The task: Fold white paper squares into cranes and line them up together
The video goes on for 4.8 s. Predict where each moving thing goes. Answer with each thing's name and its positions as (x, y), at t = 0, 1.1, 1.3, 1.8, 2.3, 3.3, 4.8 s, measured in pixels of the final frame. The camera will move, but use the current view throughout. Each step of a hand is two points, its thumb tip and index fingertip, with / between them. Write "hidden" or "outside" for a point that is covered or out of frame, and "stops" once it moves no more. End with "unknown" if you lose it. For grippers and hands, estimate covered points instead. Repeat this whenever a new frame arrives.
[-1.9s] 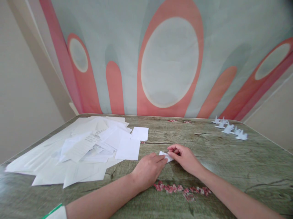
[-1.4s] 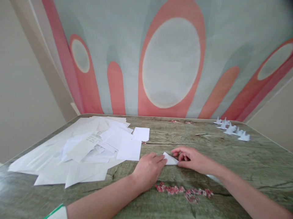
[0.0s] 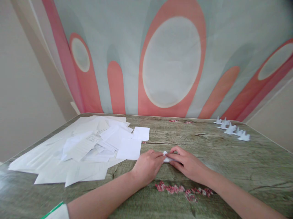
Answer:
left hand: (162, 162)/(167, 160) (164, 164)/(167, 160) (166, 167)/(169, 161) (170, 178)/(169, 164) (172, 184)/(168, 165) (174, 184)/(167, 165) (176, 187)/(168, 166)
right hand: (172, 163)/(165, 157) (172, 166)/(165, 157) (172, 167)/(165, 157) (172, 166)/(166, 158) (172, 166)/(166, 157) (174, 170)/(169, 164) (177, 172)/(170, 162)

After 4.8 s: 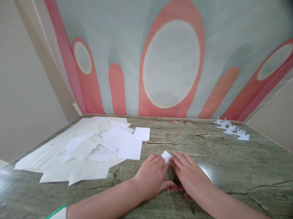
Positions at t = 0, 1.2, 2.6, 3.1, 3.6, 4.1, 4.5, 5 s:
left hand: (176, 185)/(169, 165) (165, 175)/(158, 168) (159, 162)/(162, 164) (164, 169)/(163, 169) (160, 165)/(160, 168) (160, 161)/(159, 162) (159, 157)/(158, 158) (160, 155)/(160, 153)
right hand: (177, 172)/(170, 162) (173, 160)/(173, 155) (173, 158)/(167, 156) (175, 154)/(169, 152) (178, 157)/(171, 156) (175, 167)/(169, 162) (173, 160)/(178, 168) (172, 156)/(174, 161)

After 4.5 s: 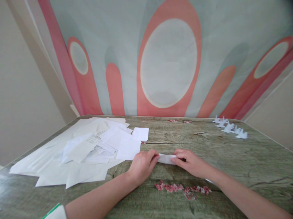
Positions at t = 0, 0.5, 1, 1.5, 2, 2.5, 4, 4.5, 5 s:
left hand: (158, 158)/(157, 158) (158, 156)/(159, 153) (177, 191)/(171, 163) (176, 190)/(171, 162) unknown
right hand: (172, 160)/(177, 168) (171, 156)/(173, 161) (172, 156)/(172, 159) (172, 156)/(168, 155) (169, 156)/(166, 156) (170, 156)/(166, 155) unknown

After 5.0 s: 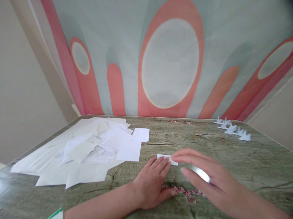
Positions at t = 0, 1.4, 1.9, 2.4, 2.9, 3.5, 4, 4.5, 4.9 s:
right hand: (188, 177)/(179, 169) (174, 162)/(168, 155) (175, 164)/(173, 158) (176, 164)/(173, 158) (175, 168)/(167, 160) (171, 168)/(168, 160) (171, 169)/(169, 160) (171, 169)/(169, 161) (173, 169)/(167, 162)

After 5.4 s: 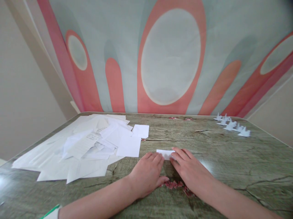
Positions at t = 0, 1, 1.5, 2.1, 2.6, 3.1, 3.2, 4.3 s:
small white paper square: (166, 155) (166, 155) (170, 157) (170, 160) (168, 162) (168, 154) (168, 152) (167, 158)
left hand: (169, 179)/(164, 160) (166, 175)/(159, 161) (160, 162)/(163, 159) (161, 162)/(162, 150) (161, 159)/(164, 151) (162, 158)/(161, 144) (162, 160)/(161, 145) (164, 163)/(166, 151)
right hand: (176, 165)/(171, 160) (179, 154)/(174, 154) (171, 163)/(170, 153) (172, 160)/(173, 161) (170, 160)/(172, 165) (171, 153)/(172, 163) (171, 153)/(171, 162) (175, 153)/(173, 148)

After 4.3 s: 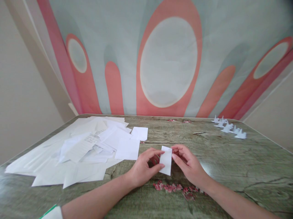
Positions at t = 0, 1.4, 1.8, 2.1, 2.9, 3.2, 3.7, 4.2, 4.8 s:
small white paper square: (166, 161) (166, 162) (166, 163) (165, 164) (166, 164) (166, 163) (165, 165) stops
left hand: (163, 166)/(165, 154) (163, 166)/(165, 156) (166, 170)/(165, 158) (165, 169)/(163, 160) (166, 167)/(163, 161) (167, 167)/(164, 161) (167, 165)/(164, 160) (167, 169)/(165, 158) (167, 169)/(167, 161)
right hand: (174, 156)/(172, 150) (173, 160)/(170, 155) (173, 160)/(170, 158) (172, 163)/(169, 160) (174, 161)/(170, 161) (174, 161)/(171, 160) (173, 166)/(167, 159) (171, 165)/(167, 161) (172, 165)/(166, 162)

